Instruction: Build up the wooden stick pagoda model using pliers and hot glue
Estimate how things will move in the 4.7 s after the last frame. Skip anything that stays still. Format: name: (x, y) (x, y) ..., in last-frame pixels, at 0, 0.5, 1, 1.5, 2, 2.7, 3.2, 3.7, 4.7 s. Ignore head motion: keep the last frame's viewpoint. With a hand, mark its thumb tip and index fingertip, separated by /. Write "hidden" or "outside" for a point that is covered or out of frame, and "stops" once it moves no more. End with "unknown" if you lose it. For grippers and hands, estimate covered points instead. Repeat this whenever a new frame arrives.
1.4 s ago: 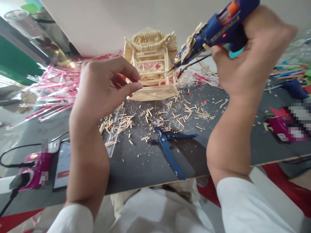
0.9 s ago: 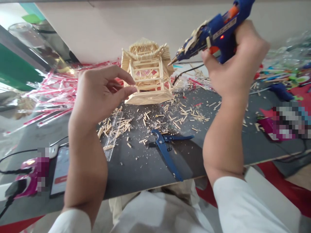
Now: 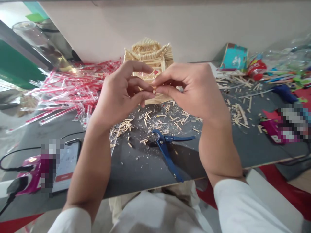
short wooden stick: (154, 89) (153, 87) (163, 83) (162, 83) (162, 83) (161, 84) hidden hidden hidden
left hand: (153, 96)/(152, 73) (149, 92)/(148, 73) (148, 89)/(146, 82) (150, 90)/(147, 85) (149, 89)/(147, 87) (148, 89)/(147, 87) (146, 88)/(144, 85) (136, 82)/(133, 80) (125, 77)/(121, 74)
right hand: (157, 90)/(153, 89) (158, 89)/(157, 88) (165, 83)/(166, 86) (162, 82)/(165, 86) (162, 81)/(168, 85) (158, 81)/(169, 76) (197, 48)/(201, 64) (163, 79)/(180, 81) (205, 58)/(224, 61)

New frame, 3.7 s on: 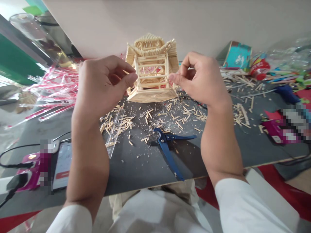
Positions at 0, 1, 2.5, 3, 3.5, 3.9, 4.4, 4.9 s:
wooden stick pagoda model: (152, 68) (152, 68) (152, 66) (155, 71) (153, 82) (148, 86) (149, 83) (147, 85)
left hand: (139, 79)/(136, 76) (128, 73)/(124, 70) (160, 96)/(159, 90) (146, 102)/(149, 101) (131, 122)/(139, 116) (123, 125)/(127, 120) (129, 120)/(130, 116) (130, 122)/(131, 119)
right hand: (166, 76)/(184, 78) (211, 55)/(231, 58) (192, 88)/(187, 87) (188, 90)/(186, 90) (175, 106)/(173, 104) (166, 116)/(165, 116) (163, 114)/(163, 116) (162, 111)/(165, 114)

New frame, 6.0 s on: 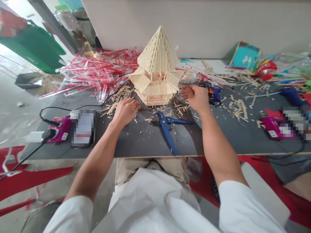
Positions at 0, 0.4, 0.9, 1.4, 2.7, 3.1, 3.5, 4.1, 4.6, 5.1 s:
short wooden stick: hidden hidden hidden hidden hidden hidden hidden hidden (166, 106) (151, 106)
left hand: (139, 106)/(140, 106) (136, 105)/(138, 103) (138, 104)/(140, 101) (142, 105)/(145, 100) (134, 106)/(137, 104) (134, 105)/(136, 106) (137, 106)/(139, 104) (134, 105)/(137, 105) (144, 105)/(145, 106) (149, 105)/(148, 108)
right hand: (184, 87)/(182, 90) (182, 94)/(181, 93) (182, 97)/(179, 96) (178, 98)/(177, 97) (183, 97)/(184, 97) (179, 111)/(182, 110) (179, 113)/(182, 113) (183, 101)/(181, 100) (166, 107)/(171, 106) (150, 107)/(151, 110)

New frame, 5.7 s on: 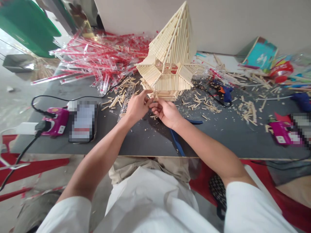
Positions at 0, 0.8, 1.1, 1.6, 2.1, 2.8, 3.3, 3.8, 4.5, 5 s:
short wooden stick: (155, 98) (155, 96) (156, 96) (156, 96) (157, 95) (158, 97) (158, 96) (159, 96) (160, 96) (162, 96)
left hand: (151, 99)/(152, 93) (154, 95)/(153, 94) (155, 95)/(153, 94) (155, 95)/(153, 94) (155, 95)/(154, 95) (156, 97)/(156, 96) (155, 97)/(156, 96) (158, 96)/(156, 96) stops
right hand: (157, 98)/(154, 101) (156, 98)/(155, 98) (156, 97)/(157, 97) (155, 98)/(159, 98) (157, 98)/(160, 98) (159, 99)/(162, 100) (159, 98)/(161, 99) (159, 98)/(160, 98) (167, 97)/(169, 99) (164, 96)/(175, 101)

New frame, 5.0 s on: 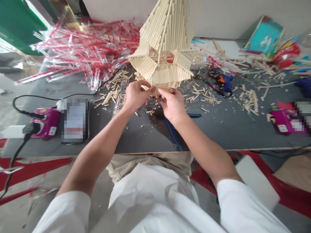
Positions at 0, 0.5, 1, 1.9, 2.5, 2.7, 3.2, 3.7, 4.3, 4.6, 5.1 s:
short wooden stick: (157, 89) (155, 89) (155, 90) (154, 91) (162, 103) (161, 109) (161, 113) (162, 106) (163, 107) (163, 106) (167, 104)
left hand: (154, 88)/(150, 90) (154, 88)/(151, 90) (155, 88)/(151, 89) (153, 88)/(149, 87) (159, 99)/(158, 109) (162, 107)/(157, 115) (162, 116)/(158, 121) (159, 109)/(153, 113) (159, 111)/(156, 114) (160, 110)/(157, 115) (157, 110)/(158, 110)
right hand: (160, 89)/(171, 93) (155, 91)/(167, 94) (156, 90)/(164, 93) (154, 93)/(166, 94) (166, 109)/(174, 120) (164, 115)/(170, 126) (159, 122)/(167, 130) (160, 111)/(162, 106) (164, 108)/(162, 112) (166, 108)/(161, 112) (168, 108)/(169, 101)

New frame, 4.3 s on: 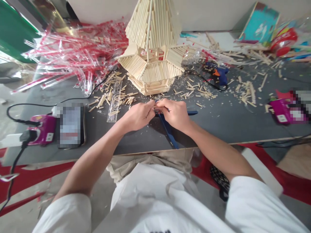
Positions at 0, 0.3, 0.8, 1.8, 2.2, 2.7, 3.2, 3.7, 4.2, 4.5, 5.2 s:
blue cutting pliers: (167, 127) (167, 127) (167, 127) (176, 116) (163, 115) (159, 113) (155, 113) (155, 113) (152, 113) (152, 113) (156, 112)
short wooden stick: (156, 106) (156, 105) (160, 102) (156, 99) (155, 101) (155, 100) (154, 101) (154, 101) (154, 100) (153, 100) hidden
left hand: (152, 110)/(150, 113) (153, 109)/(152, 114) (150, 109)/(152, 109) (147, 108)/(152, 106) (146, 110)/(152, 108) (146, 110)/(151, 107) (146, 109)/(150, 107) (145, 110)/(150, 107) (144, 111)/(150, 107) (144, 111)/(150, 107) (146, 109)/(148, 107)
right hand: (157, 106)/(155, 110) (160, 107)/(156, 111) (161, 106)/(162, 99) (182, 119)/(182, 127) (171, 120)/(169, 126) (168, 122)/(164, 122) (166, 122)/(163, 120) (164, 123)/(162, 119) (165, 122)/(162, 121) (164, 122)/(162, 120) (164, 118)/(168, 128)

